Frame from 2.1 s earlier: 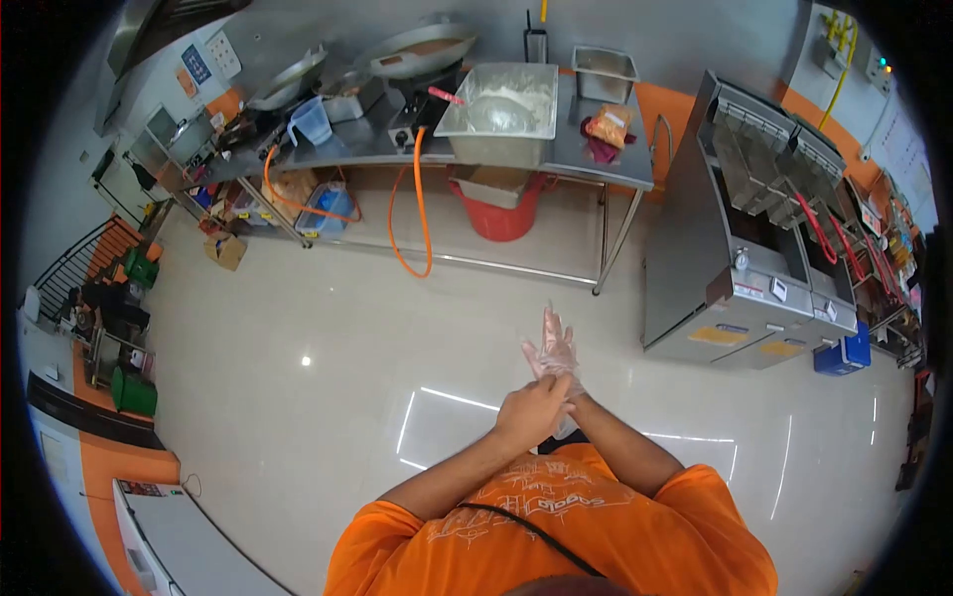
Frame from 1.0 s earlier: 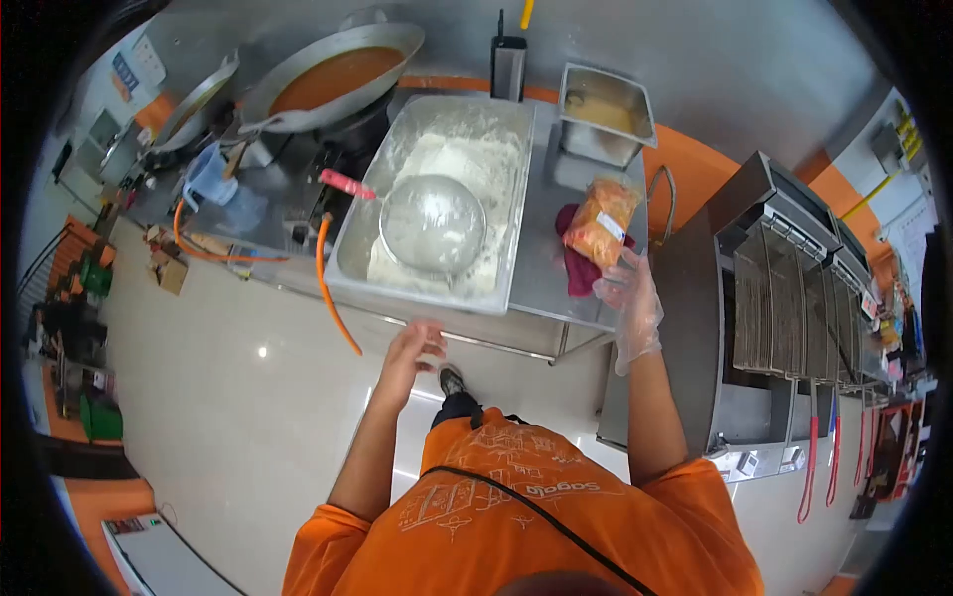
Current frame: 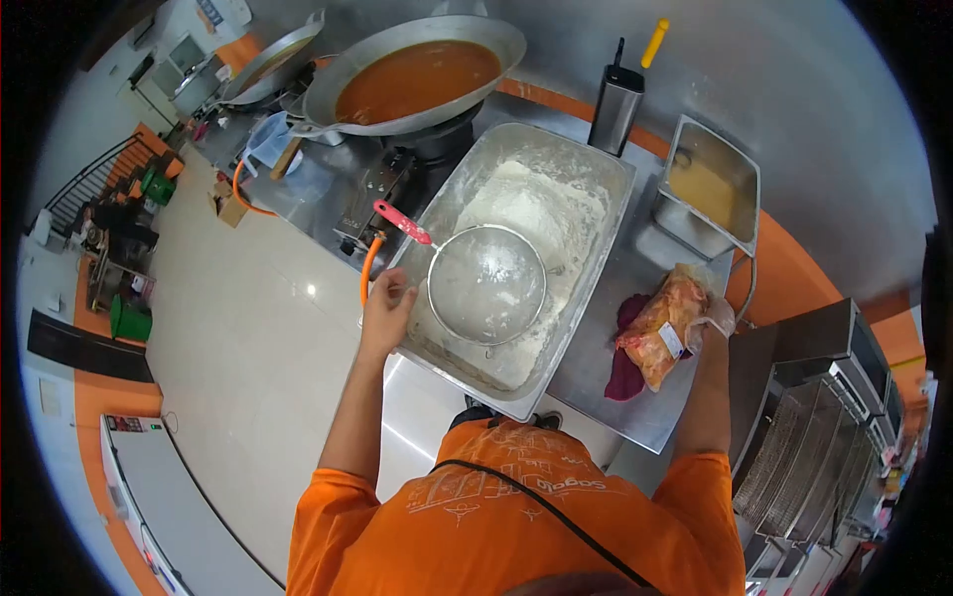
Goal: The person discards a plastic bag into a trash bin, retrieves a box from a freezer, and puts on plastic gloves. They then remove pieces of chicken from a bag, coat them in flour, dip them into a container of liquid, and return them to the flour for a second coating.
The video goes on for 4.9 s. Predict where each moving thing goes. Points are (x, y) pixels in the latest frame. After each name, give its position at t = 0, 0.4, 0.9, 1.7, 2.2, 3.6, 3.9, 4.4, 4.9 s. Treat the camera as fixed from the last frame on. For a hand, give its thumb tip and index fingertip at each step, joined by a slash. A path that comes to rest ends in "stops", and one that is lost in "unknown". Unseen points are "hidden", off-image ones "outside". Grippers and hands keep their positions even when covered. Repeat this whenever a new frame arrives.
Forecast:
plastic bag of marinated chicken: (664, 326) (671, 318) (677, 302) (679, 369) (681, 343) (671, 360) (669, 371) (646, 401) (680, 416)
left hand: (413, 289)/(403, 272) (436, 287)/(427, 279) (432, 295)/(421, 294) (665, 363)/(667, 353) (677, 328)/(670, 323) (681, 349)/(689, 345) (677, 365)/(679, 358) (657, 388)/(653, 392) (619, 279)/(603, 285)
right hand: (708, 295)/(708, 296) (725, 287)/(725, 281) (724, 281)/(721, 274) (727, 360)/(718, 355) (740, 330)/(731, 333) (710, 343)/(705, 339) (689, 371)/(688, 358) (660, 414)/(659, 396) (726, 404)/(718, 407)

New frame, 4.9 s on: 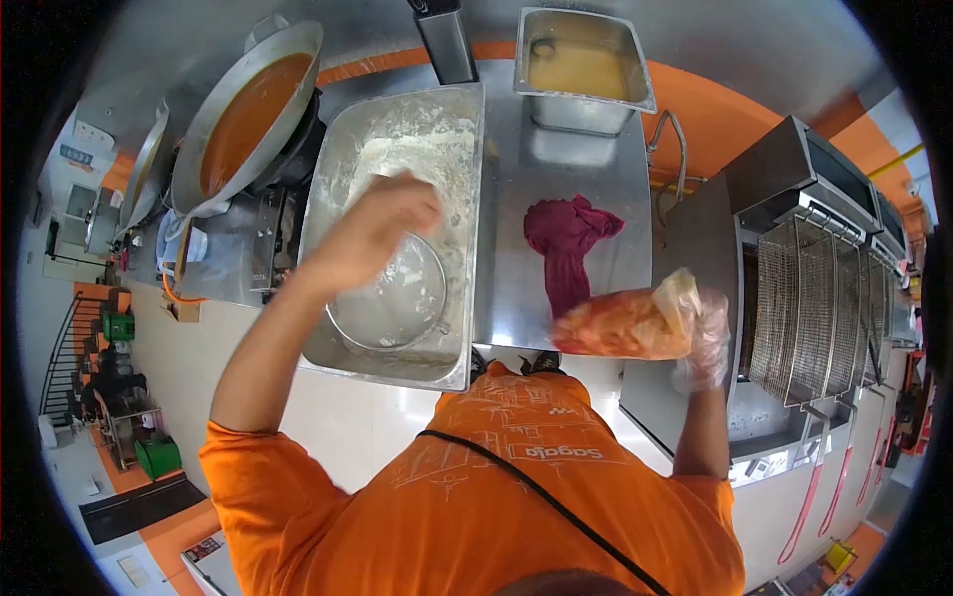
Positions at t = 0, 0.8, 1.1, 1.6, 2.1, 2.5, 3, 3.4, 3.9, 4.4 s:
plastic bag of marinated chicken: (625, 323) (590, 179) (582, 228) (581, 240) (574, 230) (579, 233) (574, 235) (573, 242) stops
large steel tray of flour: (398, 231) (398, 231) (398, 231) (398, 231) (398, 231) (398, 231) (398, 231) (398, 231) (398, 236) (405, 254)
left hand: (437, 223)/(429, 236) (587, 131)/(611, 100) (555, 284)/(568, 287) (556, 325)/(567, 325) (566, 304)/(578, 301) (558, 311)/(568, 307) (551, 336)/(553, 334) (344, 315)/(305, 297) (356, 362)/(323, 358) (329, 376)/(301, 350)
right hand: (675, 291)/(670, 296) (603, 154)/(599, 151) (580, 307)/(583, 284) (583, 301)/(591, 284) (608, 218)/(613, 218) (613, 222)/(618, 224) (559, 311)/(552, 285) (554, 304)/(549, 285) (546, 312)/(548, 287) (555, 312)/(555, 286)

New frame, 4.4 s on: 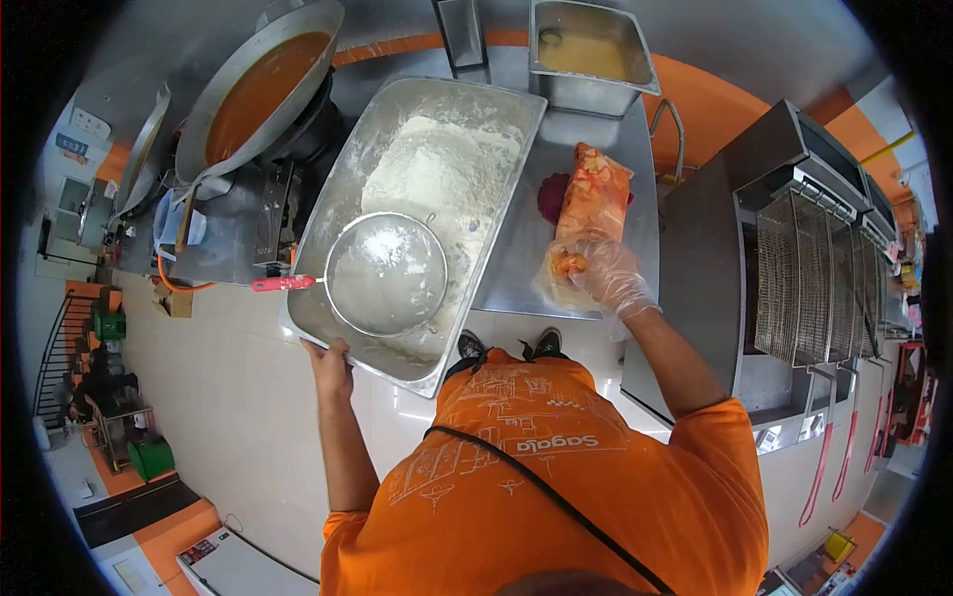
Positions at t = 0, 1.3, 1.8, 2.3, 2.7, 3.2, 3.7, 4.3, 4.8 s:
plastic bag of marinated chicken: (590, 216) (571, 193) (571, 193) (571, 193) (571, 193) (571, 193) (571, 193) (577, 202) (586, 202)
large steel tray of flour: (417, 228) (427, 249) (426, 250) (418, 256) (415, 256) (415, 255) (432, 259) (427, 252) (425, 252)
orange raw chicken piece: (569, 262) (480, 332) (454, 340) (426, 207) (438, 188) (447, 200) stops
left hand: (343, 345)/(312, 319) (292, 329)/(280, 294) (290, 329)/(277, 293) (292, 327)/(281, 303) (287, 323)/(273, 304) (290, 326)/(277, 307) stops
right hand: (578, 272)/(576, 248) (455, 134)/(449, 119) (406, 182)/(409, 157) (368, 176)/(375, 155) (426, 194)/(422, 175) (434, 174)/(437, 155) (571, 265)/(571, 257) (551, 240)/(556, 226) (569, 254)/(570, 237)

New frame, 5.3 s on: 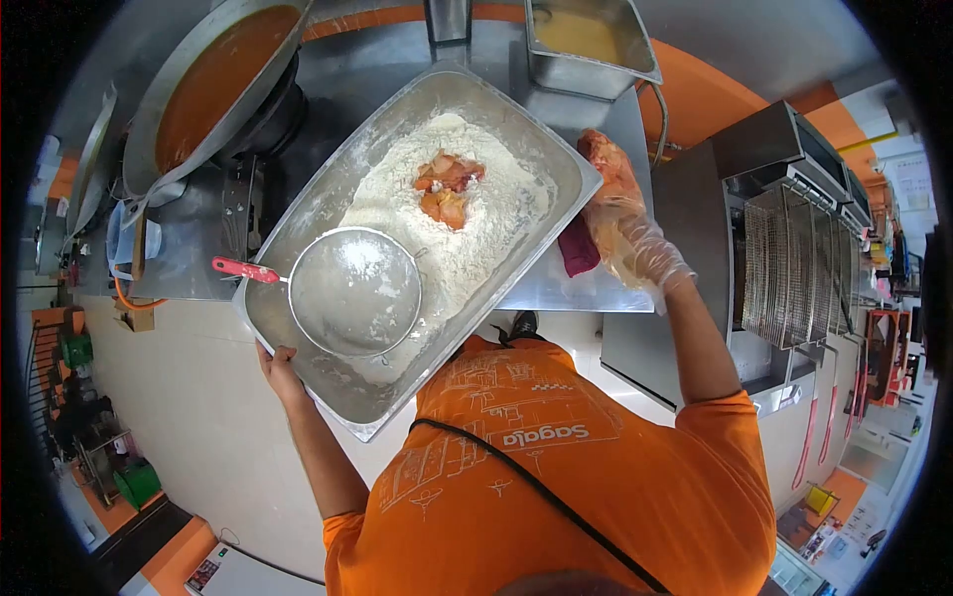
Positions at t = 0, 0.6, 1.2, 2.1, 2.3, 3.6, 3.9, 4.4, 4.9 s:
plastic bag of marinated chicken: (615, 197) (592, 186) (592, 186) (592, 186) (592, 186) (592, 186) (604, 192) (601, 196) (576, 246)
large steel tray of flour: (414, 243) (411, 244) (401, 248) (411, 243) (413, 242) (416, 243) (415, 242) (412, 244) (363, 269)
reddish raw chicken piece: hidden (641, 171) (505, 161) (585, 297) (571, 335) (495, 194) stops
left hand: (288, 351)/(266, 323) (288, 350)/(267, 324) (289, 351)/(268, 324) (288, 351)/(266, 330) (288, 351)/(267, 326) (289, 352)/(266, 330) (289, 351)/(268, 327) (286, 348)/(257, 330) (320, 334)/(317, 283)
right hand: (614, 237)/(610, 217) (639, 183)/(640, 131) (489, 157)/(485, 116) (614, 254)/(611, 187) (458, 201)/(446, 148) (599, 254)/(597, 246) (602, 170)/(593, 161) (598, 200)/(593, 183) (505, 179)/(485, 168)

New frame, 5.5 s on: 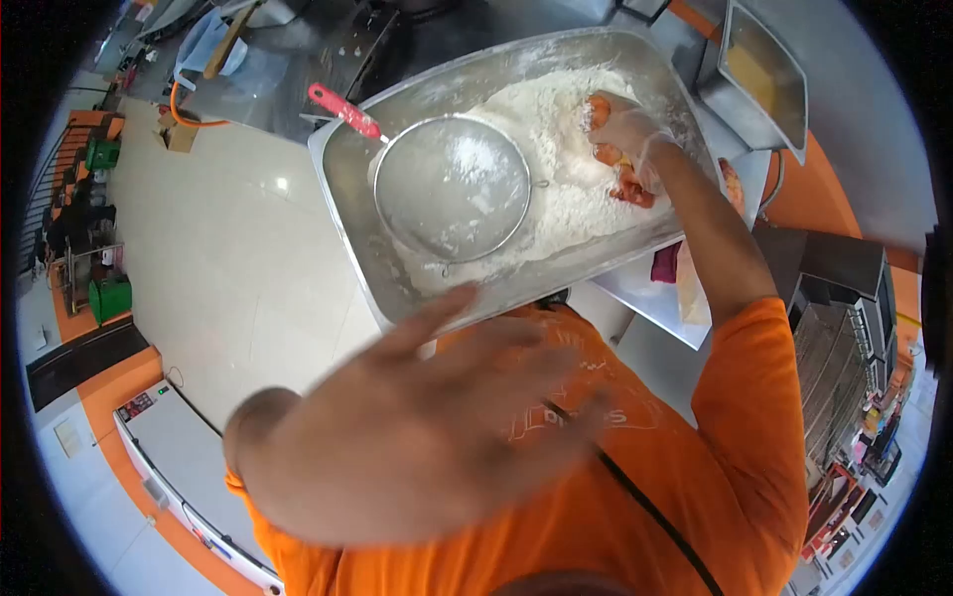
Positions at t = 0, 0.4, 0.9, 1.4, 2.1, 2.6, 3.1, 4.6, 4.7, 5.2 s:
large steel tray of flour: (509, 171) (509, 171) (516, 160) (546, 160) (528, 162) (515, 164) hidden hidden hidden (512, 164)
orange raw chicken piece: (602, 131) (585, 131) (585, 130) hidden hidden hidden (573, 111) (579, 101) (581, 100) (571, 104)
reddish raw chicken piece: (631, 182) (631, 172) (636, 178) hidden hidden (627, 197) (634, 188) (621, 148) (616, 152) (607, 165)
left hand: (499, 417)/(546, 369) (360, 225)/(345, 191) (369, 215)/(336, 188) (374, 216)/(344, 190) unknown
right hand: (594, 138)/(594, 97) (619, 159)/(619, 111) (611, 127)/(616, 107) (557, 130)/(561, 113) (563, 135)/(567, 109) (591, 163)/(590, 132) (632, 134)/(631, 100) (631, 99)/(613, 101) (617, 128)/(622, 118) (601, 125)/(602, 74)

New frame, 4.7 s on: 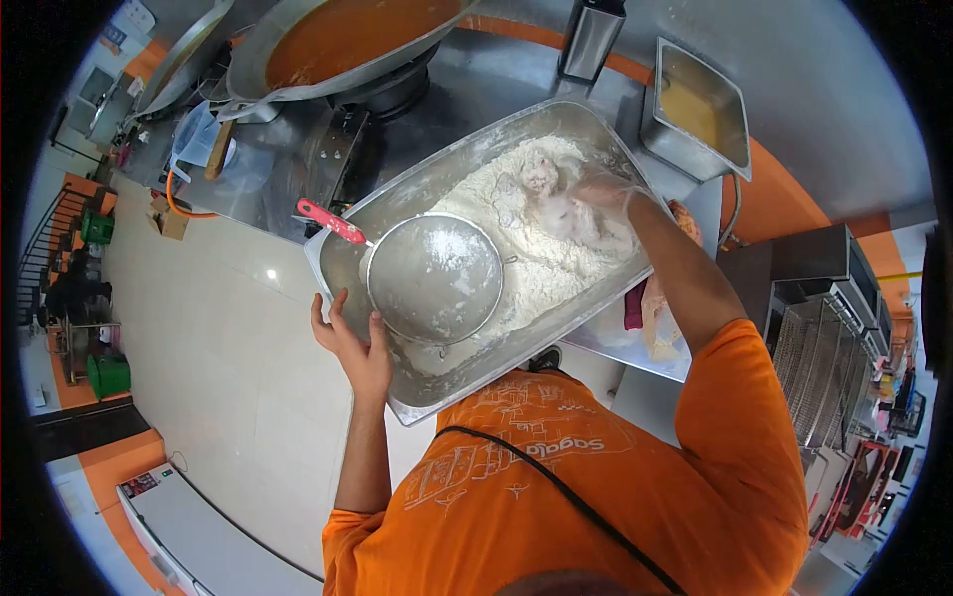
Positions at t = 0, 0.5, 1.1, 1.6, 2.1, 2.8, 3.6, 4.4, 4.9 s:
reddish raw chicken piece: (573, 221) (566, 235) (580, 230) (579, 214) (577, 199) (570, 206) (580, 213) (571, 213) (584, 216)
right hand: (570, 199)/(575, 188) (555, 200)/(551, 151) (547, 177)/(550, 145) (524, 212)/(518, 171) (532, 242)/(504, 226) (552, 269)/(561, 234) (523, 303)/(536, 275) (599, 253)/(593, 230) (593, 209)/(587, 188)

